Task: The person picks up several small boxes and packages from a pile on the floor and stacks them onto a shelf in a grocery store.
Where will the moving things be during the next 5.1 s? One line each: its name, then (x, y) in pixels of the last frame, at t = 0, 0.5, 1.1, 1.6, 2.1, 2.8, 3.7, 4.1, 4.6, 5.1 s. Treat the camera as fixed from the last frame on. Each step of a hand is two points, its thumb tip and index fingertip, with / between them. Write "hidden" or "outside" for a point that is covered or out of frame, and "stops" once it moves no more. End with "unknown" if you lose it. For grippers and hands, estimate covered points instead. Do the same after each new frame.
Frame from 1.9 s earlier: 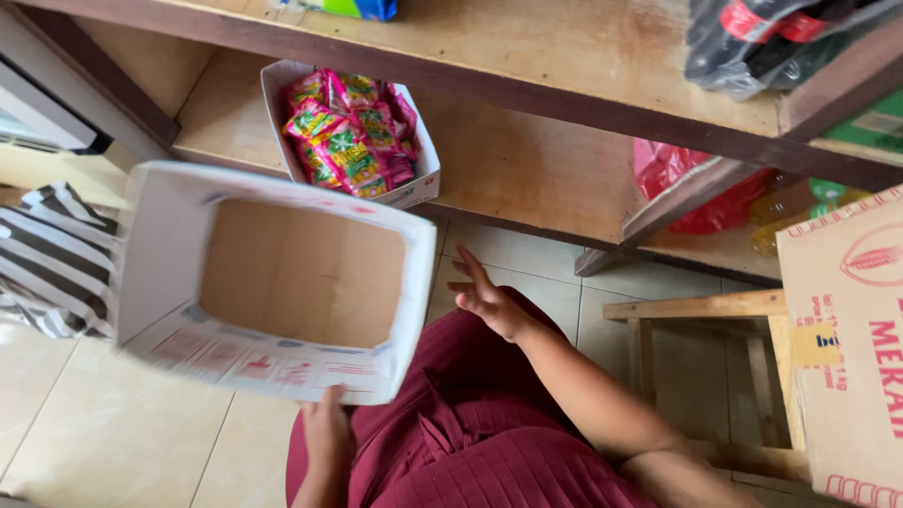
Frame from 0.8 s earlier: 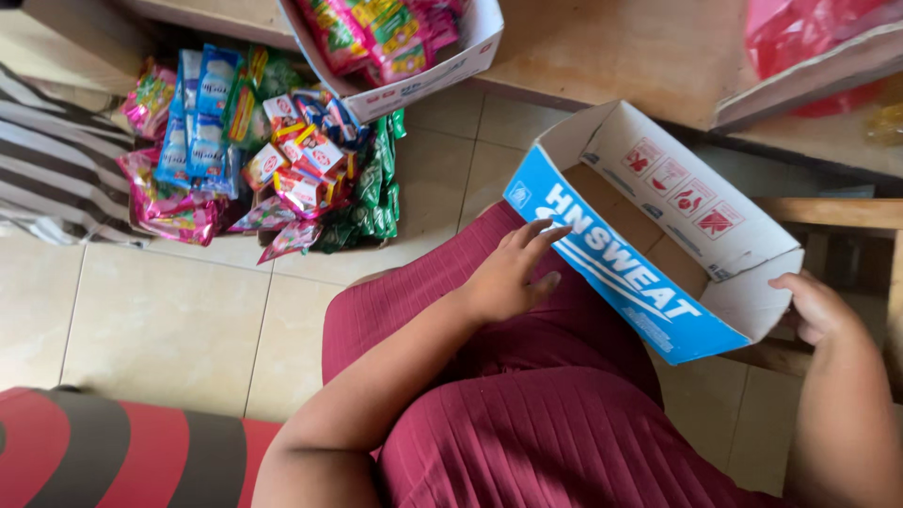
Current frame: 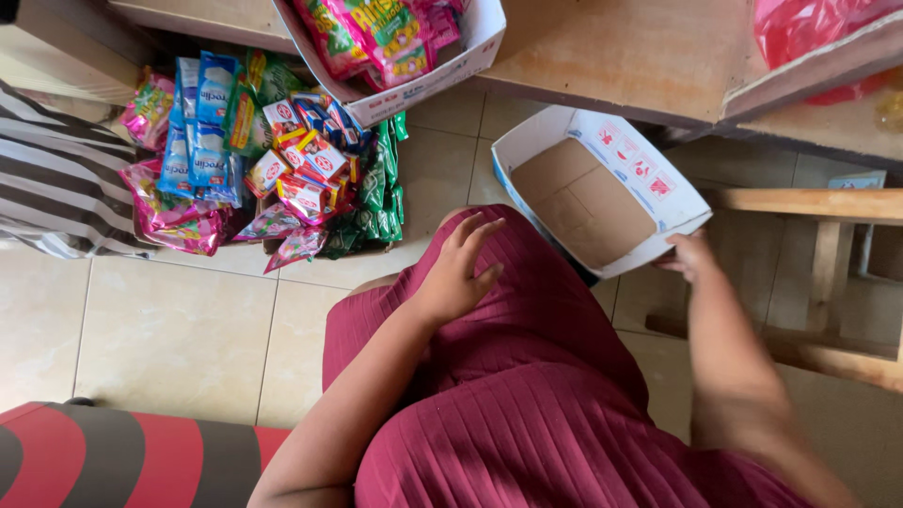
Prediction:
empty blue and white cardboard box: (598, 195) (577, 166) (560, 134) stops
red Lifebuoy soap box: hidden hidden (310, 169) (311, 169) (277, 281) (250, 316) (293, 326) (281, 333) (275, 333) (326, 353)
red Lifebuoy soap box: hidden hidden hidden hidden (290, 194) (302, 191) (296, 313) (286, 324) (280, 322) hidden
red Lifebuoy soap box: hidden hidden (323, 199) (323, 199) (323, 199) (323, 199) (323, 199) (323, 199) (333, 196) (364, 279)
left hand: (500, 273)/(500, 222) (432, 261)/(417, 215) (276, 306)/(239, 289) (255, 315)/(218, 301) (292, 279)/(285, 269) (255, 324)/(252, 305) (300, 317)/(284, 305) (287, 328)/(274, 317) (290, 331)/(252, 313) (307, 337)/(299, 304)
right hand: (664, 237)/(670, 220) (614, 186)/(641, 169) (375, 212)/(361, 186) (327, 182)/(328, 149) (313, 223)/(310, 220) (306, 221)/(310, 203) (336, 255)/(330, 248) (338, 205)/(294, 188) (334, 222)/(293, 175) (382, 342)/(303, 308)

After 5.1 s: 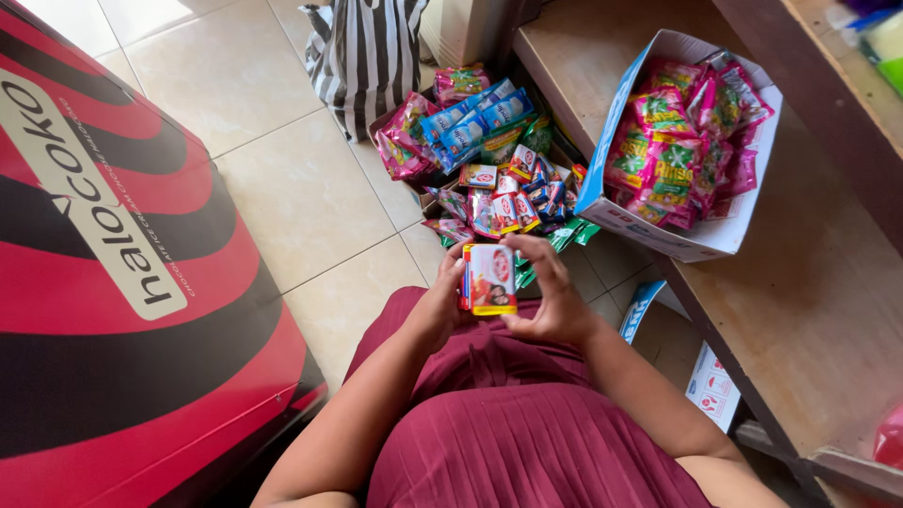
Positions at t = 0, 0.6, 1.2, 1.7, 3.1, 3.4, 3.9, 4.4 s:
red Lifebuoy soap box: (491, 278) (460, 282) (437, 258) (449, 254) hidden hidden hidden hidden
red Lifebuoy soap box: (505, 213) (505, 213) (497, 199) (491, 172) (526, 331) (519, 317) (582, 295) (820, 327)
left hand: (461, 261)/(467, 242) (458, 287)/(441, 248) (431, 239)/(415, 212) (446, 243)/(431, 206) (505, 318)/(509, 274) (503, 313)/(504, 269) (568, 300)/(544, 245) (808, 340)/(778, 249)
right hand: (507, 313)/(511, 240) (533, 250)/(533, 217) (507, 216)/(493, 194) (501, 225)/(516, 160) (518, 373)/(551, 280) (534, 382)/(569, 279) (598, 313)/(609, 258) (829, 344)/(795, 290)

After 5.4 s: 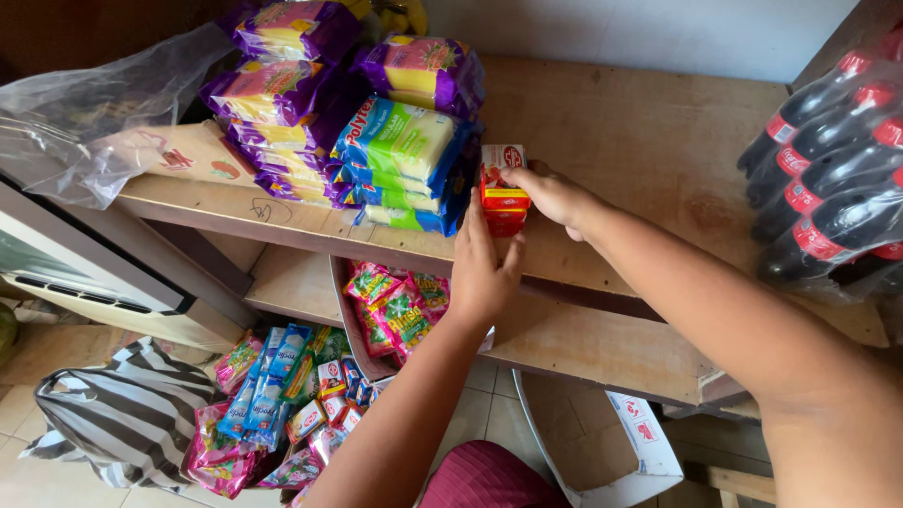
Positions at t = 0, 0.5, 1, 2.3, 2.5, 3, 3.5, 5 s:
red Lifebuoy soap box: (505, 227) (497, 221) (482, 225) (475, 232) (475, 234) (474, 235) (478, 236) (482, 218)
red Lifebuoy soap box: (505, 219) (498, 215) (485, 218) (477, 226) (477, 227) (476, 227) (479, 228) (482, 207)
red Lifebuoy soap box: (505, 210) (499, 208) (486, 210) (478, 218) (478, 219) (477, 219) (480, 219) (482, 196)
red Lifebuoy soap box: (504, 174) (498, 170) (491, 171) (485, 178) (485, 180) (486, 180) (488, 179) (485, 165)
left hand: (520, 239)/(468, 190) (503, 280)/(471, 226) (478, 280)/(451, 233) (479, 254)/(438, 211) (475, 253)/(438, 214) (476, 255)/(442, 215) (474, 255)/(443, 212) (404, 389)/(380, 349)
right hand: (509, 172)/(501, 178) (522, 241)/(519, 134) (497, 237)/(504, 161) (498, 244)/(500, 163) (498, 244)/(499, 164) (494, 250)/(502, 161) (512, 204)/(496, 178) (553, 183)/(544, 172)

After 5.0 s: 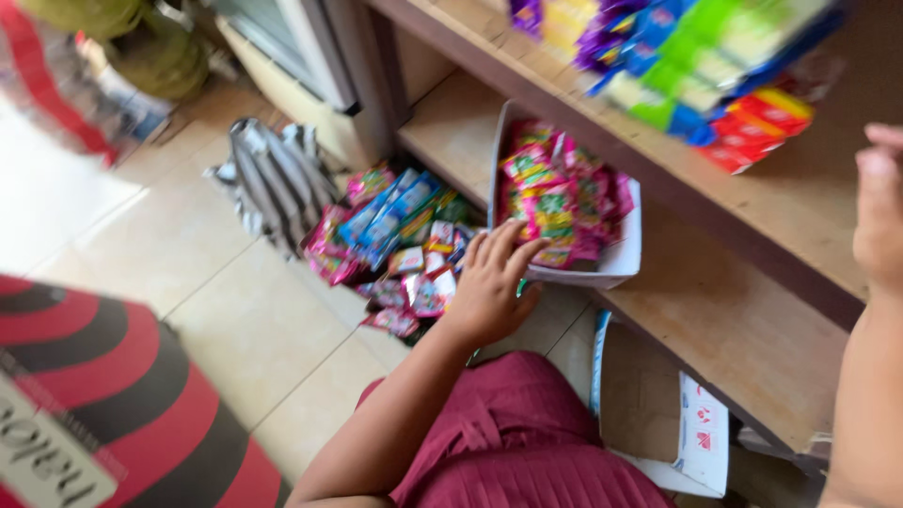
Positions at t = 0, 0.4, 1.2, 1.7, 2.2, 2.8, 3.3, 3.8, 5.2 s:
red Lifebuoy soap box: (442, 237) (442, 237) (434, 218) (417, 242) (360, 302) (367, 295) (356, 305) (373, 308) (362, 324)
red Lifebuoy soap box: hidden (433, 248) (433, 248) (433, 248) (427, 252) (440, 277) (404, 314) (407, 312) (396, 337)
yellow Lifebuoy soap box: (406, 261) (406, 261) (406, 261) (406, 261) (406, 261) (406, 261) (406, 261) (406, 261) (366, 302)
left hand: (539, 286)/(545, 237) (383, 327)/(370, 293) (373, 320)/(365, 292) (399, 287)/(397, 273) (368, 299)/(375, 297) (359, 296)/(370, 290) (371, 300)/(369, 288) (370, 299)/(376, 291) (350, 303)/(386, 309)
right hand: (871, 160)/(870, 140) (482, 295)/(474, 267) (422, 245)/(427, 225) (430, 259)/(425, 250) (403, 259)/(406, 236) (419, 271)/(430, 248) (384, 306)/(388, 283) (364, 285)/(359, 268) (387, 306)/(366, 281)

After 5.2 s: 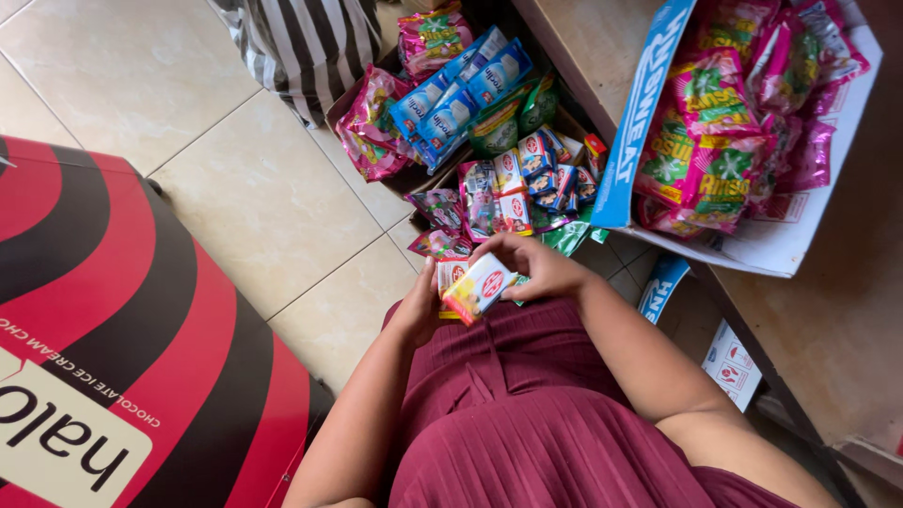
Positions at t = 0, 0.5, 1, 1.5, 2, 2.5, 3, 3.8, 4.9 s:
red Lifebuoy soap box: (449, 294) hidden hidden hidden hidden hidden hidden outside outside
red Lifebuoy soap box: (453, 279) hidden hidden hidden hidden hidden hidden outside outside
yellow Lifebuoy soap box: (477, 288) (465, 296) (455, 288) (477, 284) hidden hidden hidden outside outside
red Lifebuoy soap box: (515, 212) (514, 211) (518, 215) (533, 249) (557, 316) (655, 438) (670, 432) outside outside
left hand: (429, 260)/(467, 268) (474, 299)/(469, 272) (463, 286)/(457, 264) (466, 267)/(479, 258) (549, 308)/(530, 282) (648, 415)/(643, 365) (674, 420)/(649, 349) outside outside
right hand: (504, 298)/(475, 256) (503, 218)/(504, 194) (516, 227)/(534, 194) (548, 257)/(544, 213) (573, 353)/(576, 288) (712, 507)/(656, 409) (735, 478)/(698, 385) outside outside

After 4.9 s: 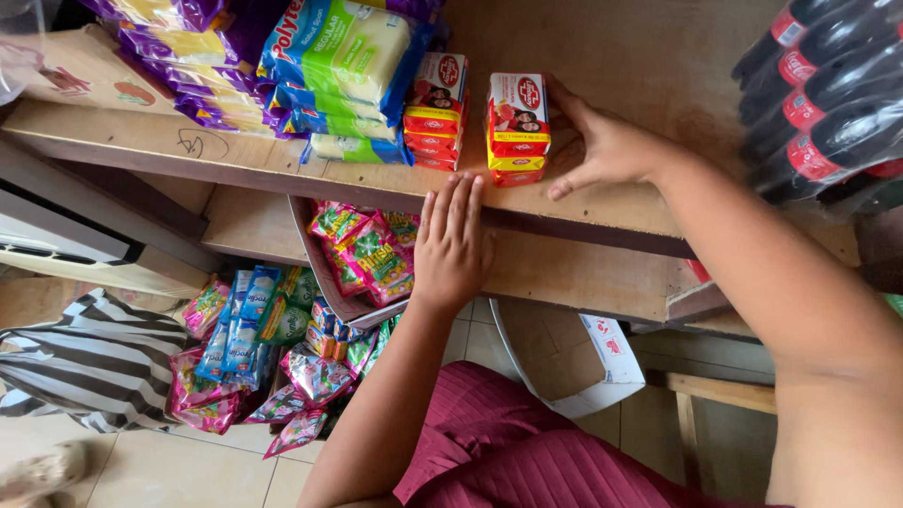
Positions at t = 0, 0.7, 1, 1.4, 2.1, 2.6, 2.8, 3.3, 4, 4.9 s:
red Lifebuoy soap box: (518, 176) (524, 170) (538, 172) (538, 172) (522, 170) (493, 165) (485, 159) (485, 159) (485, 159) hidden
red Lifebuoy soap box: (518, 169) (518, 164) (538, 164) (538, 164) (522, 158) (493, 153) (486, 147) (486, 147) (486, 147) hidden
yellow Lifebuoy soap box: (516, 162) (508, 156) (535, 152) (551, 159) (462, 218) (475, 211) (492, 203) (568, 188) (545, 146) hidden
red Lifebuoy soap box: (518, 111) (515, 106) (544, 101) (595, 92) (527, 118) (503, 110) (497, 103) (497, 103) hidden hidden
left hand: (489, 230)/(473, 176) (513, 207)/(471, 153) (559, 166)/(501, 110) (556, 198)/(496, 143) (450, 249)/(369, 203) (464, 240)/(386, 192) (490, 239)/(412, 187) (579, 241)/(533, 186) (347, 358)/(314, 339) (318, 428)/(303, 408)
right hand: (556, 198)/(547, 76) (538, 167)/(545, 40) (550, 146)/(547, 61) (596, 133)/(595, 65) (537, 183)/(544, 98) (515, 181)/(515, 90) (566, 161)/(547, 92) (571, 230)/(566, 154) (556, 252)/(571, 224) (331, 350)/(342, 334)

